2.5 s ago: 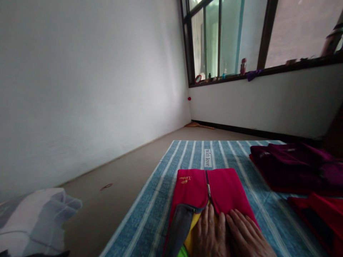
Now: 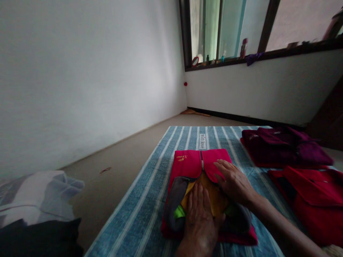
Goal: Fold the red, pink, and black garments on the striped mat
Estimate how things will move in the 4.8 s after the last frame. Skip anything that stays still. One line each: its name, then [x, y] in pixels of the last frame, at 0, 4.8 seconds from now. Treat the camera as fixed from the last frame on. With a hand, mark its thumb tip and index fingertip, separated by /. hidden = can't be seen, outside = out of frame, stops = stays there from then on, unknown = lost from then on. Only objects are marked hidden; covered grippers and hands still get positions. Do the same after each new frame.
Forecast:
pink zip jacket with gray collar and yellow lining: [204, 187] [295, 131]
left hand: [221, 214]/[206, 190] [275, 111]/[280, 111]
right hand: [218, 174]/[213, 165] [309, 141]/[308, 144]

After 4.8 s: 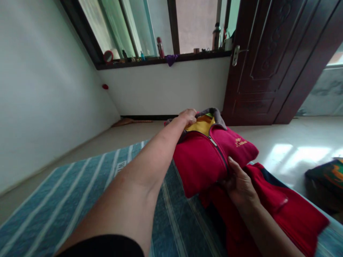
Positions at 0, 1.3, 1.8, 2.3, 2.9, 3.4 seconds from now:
pink zip jacket with gray collar and yellow lining: [213, 148] [206, 155] [205, 158] [203, 160] [203, 183] hidden
left hand: [194, 121]/[198, 120] [204, 138]/[192, 131] [207, 141]/[190, 129] [205, 144]/[191, 138] outside unknown

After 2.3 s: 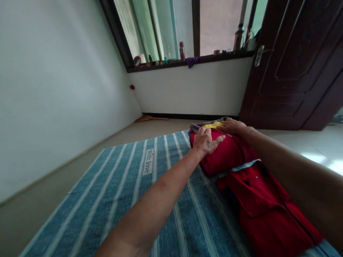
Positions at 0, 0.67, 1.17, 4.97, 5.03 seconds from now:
pink zip jacket with gray collar and yellow lining: [221, 148] [224, 159] hidden hidden hidden
left hand: [224, 136]/[210, 130] [154, 251]/[149, 227] unknown
right hand: [217, 125]/[221, 125] [161, 219]/[160, 210] outside outside outside

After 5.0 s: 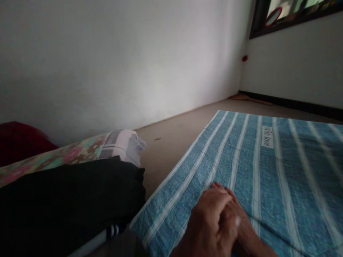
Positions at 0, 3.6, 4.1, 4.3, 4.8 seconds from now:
right hand: [214, 210]/[204, 193] [249, 166]/[248, 163] [249, 165]/[248, 159] [248, 164]/[247, 156] [224, 187]/[230, 136]

